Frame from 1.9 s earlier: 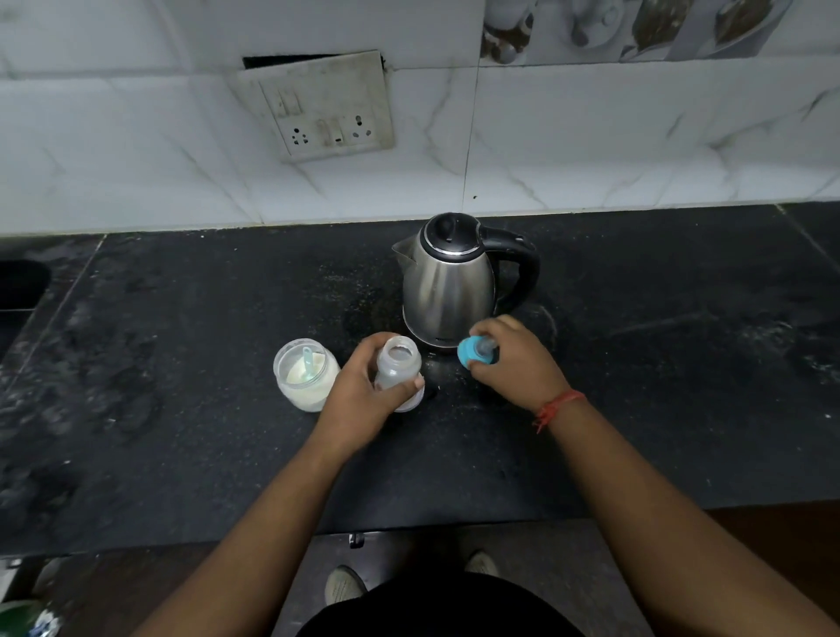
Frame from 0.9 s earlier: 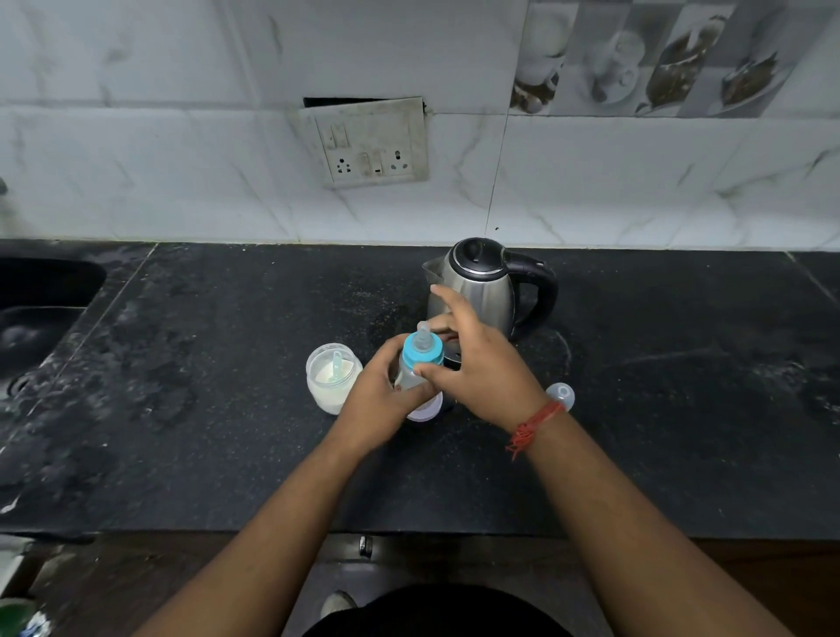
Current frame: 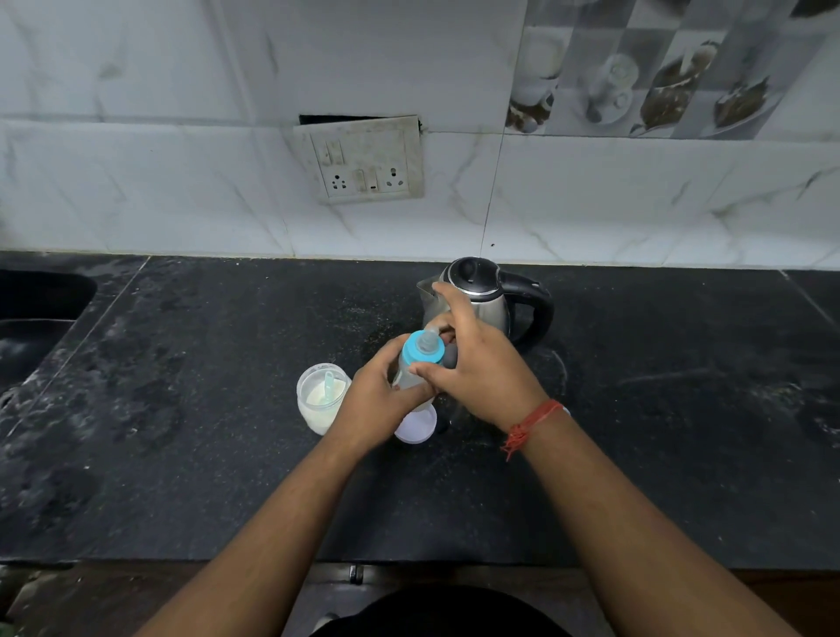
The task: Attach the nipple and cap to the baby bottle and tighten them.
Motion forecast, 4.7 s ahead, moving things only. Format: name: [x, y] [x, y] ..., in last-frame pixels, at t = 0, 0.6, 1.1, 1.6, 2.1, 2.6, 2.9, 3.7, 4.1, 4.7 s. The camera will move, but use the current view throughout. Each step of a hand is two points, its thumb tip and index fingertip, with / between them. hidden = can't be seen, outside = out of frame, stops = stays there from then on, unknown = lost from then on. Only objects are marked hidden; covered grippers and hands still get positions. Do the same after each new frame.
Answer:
clear baby bottle: [413, 373] [417, 352] [422, 352] [423, 352] [421, 342] [421, 333] [443, 362] [444, 362] [449, 344] [435, 339]
nipple with blue screw ring: [424, 347] [427, 321] [429, 321] [429, 318] [433, 311] [436, 303] [448, 325] [454, 318] [457, 300] [451, 306]
left hand: [436, 384]/[430, 338] [439, 356]/[431, 311] [440, 358]/[435, 315] [442, 355]/[436, 311] [441, 350]/[436, 303] [447, 345]/[438, 295] [453, 371]/[459, 330] [454, 368]/[464, 314] [463, 344]/[463, 304] [451, 341]/[455, 303]
right hand: [414, 367]/[429, 284] [420, 344]/[437, 273] [405, 342]/[438, 264] [409, 344]/[432, 276] [419, 335]/[440, 283] [426, 328]/[448, 286] [432, 357]/[413, 307] [435, 348]/[407, 315] [424, 325]/[424, 313] [416, 317]/[440, 290]

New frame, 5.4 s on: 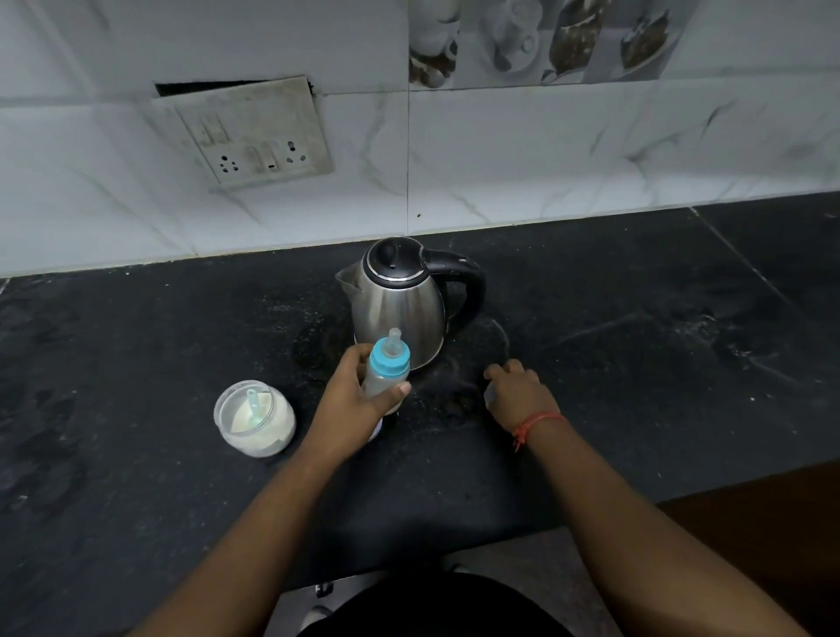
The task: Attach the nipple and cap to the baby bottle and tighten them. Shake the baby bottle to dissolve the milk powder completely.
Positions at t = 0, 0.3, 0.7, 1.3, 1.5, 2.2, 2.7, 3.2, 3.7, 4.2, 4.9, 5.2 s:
clear baby bottle: [383, 384] [383, 380] [369, 364] [358, 344] [356, 339] [409, 378] [455, 400] [464, 384] [419, 409] [422, 386] [414, 391] [422, 376]
nipple with blue screw ring: [390, 353] [391, 351] [380, 337] [368, 310] [365, 309] [410, 339] [473, 356] [487, 339] [444, 363] [462, 346] [459, 353] [469, 346]
clear dome bottle cap: [492, 395] [460, 359] [375, 301] [333, 290] [329, 291] [394, 329] [486, 361] [506, 346] [458, 377] [483, 374] [477, 386] [486, 376]
left hand: [406, 388]/[386, 352] [407, 384]/[386, 350] [397, 367]/[376, 332] [387, 337]/[368, 309] [387, 336]/[364, 307] [415, 356]/[413, 324] [413, 476]/[381, 432] [392, 495]/[354, 455] stops
right hand: [491, 396]/[488, 373] [452, 360]/[463, 340] [392, 317]/[377, 278] [368, 303]/[356, 256] [364, 306]/[354, 253] [396, 374]/[414, 279] [439, 396]/[485, 310] [456, 375]/[508, 290] [419, 392]/[468, 321] [418, 373]/[474, 315] [414, 382]/[468, 323] [421, 370]/[474, 323]

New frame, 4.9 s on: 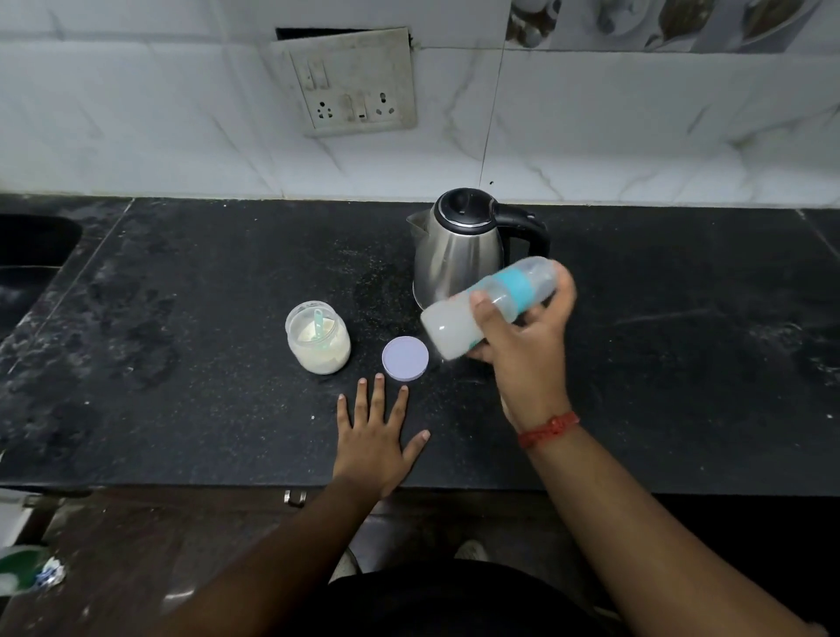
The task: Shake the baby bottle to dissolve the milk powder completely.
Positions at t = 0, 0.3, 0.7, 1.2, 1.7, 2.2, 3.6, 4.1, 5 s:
clear baby bottle: [467, 318] [476, 308] [463, 317] [487, 302] [487, 292] [514, 272] [503, 251] [506, 269] [476, 262]
nipple with blue screw ring: [516, 289] [526, 285] [507, 280] [536, 270] [538, 260] [576, 254] [558, 216] [556, 236] [522, 224]
clear dome bottle cap: [535, 277] [547, 277] [524, 266] [558, 259] [561, 247] [601, 249] [580, 202] [577, 223] [542, 209]
right hand: [469, 307]/[529, 263] [477, 298]/[534, 266] [465, 298]/[526, 251] [490, 289]/[553, 245] [492, 275]/[553, 235] [519, 260]/[584, 235] [515, 223]/[577, 194] [520, 243]/[574, 214] [493, 232]/[550, 190]

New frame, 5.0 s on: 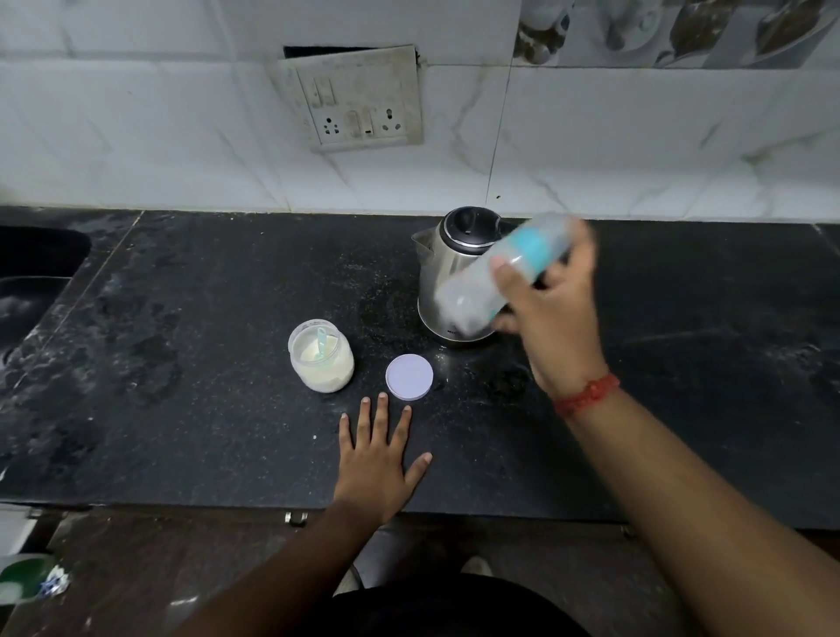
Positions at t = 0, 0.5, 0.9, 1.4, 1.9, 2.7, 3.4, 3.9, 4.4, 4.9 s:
clear baby bottle: [482, 288] [484, 305] [492, 295] [501, 297] [525, 290] [529, 275] [484, 325] [491, 313] [481, 313] [508, 294]
nipple with blue screw ring: [529, 250] [530, 270] [544, 267] [553, 272] [585, 270] [589, 263] [521, 286] [527, 268] [519, 271] [558, 263]
clear dome bottle cap: [550, 235] [551, 255] [568, 255] [576, 262] [609, 264] [615, 259] [537, 267] [544, 247] [539, 251] [581, 252]
right hand: [499, 258]/[558, 215] [499, 277]/[561, 233] [507, 276]/[564, 239] [516, 278]/[565, 249] [547, 269]/[595, 249] [551, 257]/[592, 244] [503, 290]/[544, 252] [517, 271]/[557, 231] [508, 275]/[552, 237] [540, 261]/[582, 233]

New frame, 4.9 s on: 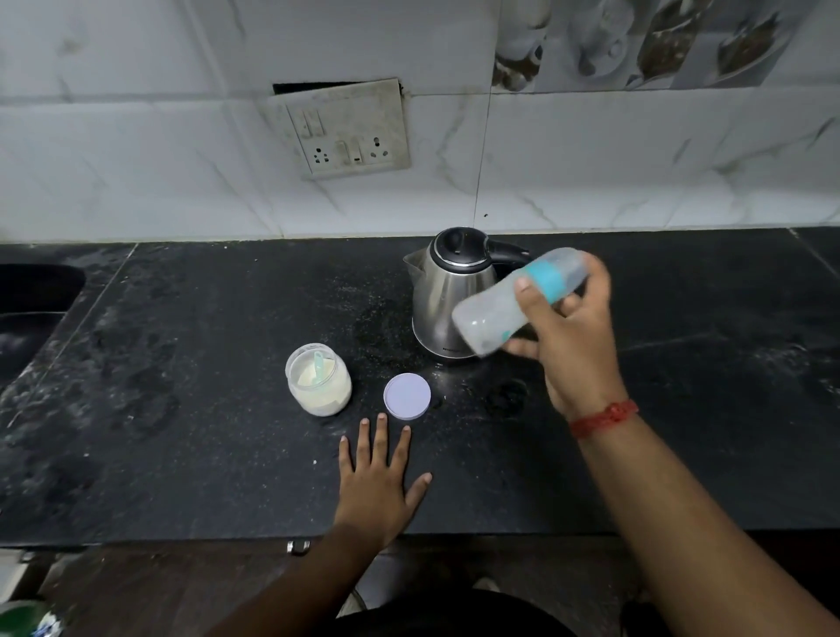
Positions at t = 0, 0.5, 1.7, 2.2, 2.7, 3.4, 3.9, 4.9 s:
clear baby bottle: [499, 311] [477, 346] [510, 318] [506, 305] [468, 317] [482, 316] [487, 316] [497, 314]
nipple with blue screw ring: [545, 280] [515, 310] [563, 291] [562, 282] [518, 282] [535, 286] [537, 281] [542, 272]
clear dome bottle cap: [566, 268] [533, 295] [584, 280] [587, 272] [541, 267] [558, 272] [559, 266] [562, 254]
right hand: [527, 279]/[565, 250] [501, 310]/[536, 278] [536, 293]/[575, 260] [527, 281]/[578, 248] [487, 286]/[535, 247] [504, 290]/[547, 257] [514, 282]/[551, 252] [521, 271]/[563, 239]

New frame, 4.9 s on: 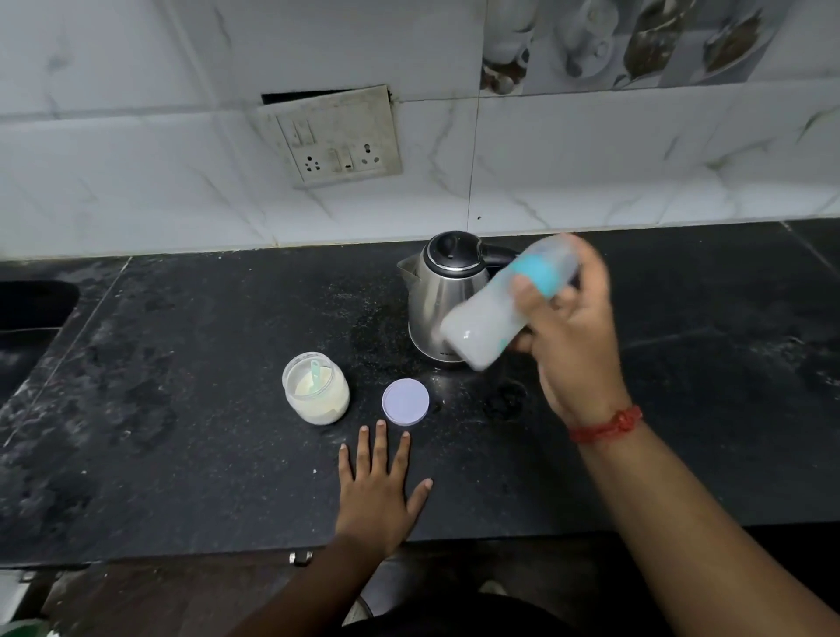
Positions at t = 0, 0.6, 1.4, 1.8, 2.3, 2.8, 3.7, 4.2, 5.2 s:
clear baby bottle: [491, 319] [509, 291] [514, 287] [488, 323] [474, 341] [481, 308] [478, 305] [470, 321] [458, 342]
nipple with blue screw ring: [534, 276] [565, 268] [570, 268] [522, 277] [501, 292] [523, 263] [521, 271] [503, 276] [489, 288]
clear dome bottle cap: [554, 257] [591, 259] [595, 259] [539, 254] [513, 268] [543, 244] [541, 255] [519, 255] [501, 265]
right hand: [513, 276]/[554, 241] [525, 265]/[570, 241] [534, 265]/[576, 243] [502, 280]/[544, 234] [488, 294]/[524, 244] [505, 269]/[547, 226] [496, 273]/[535, 241] [484, 280]/[521, 238] [474, 300]/[501, 243]

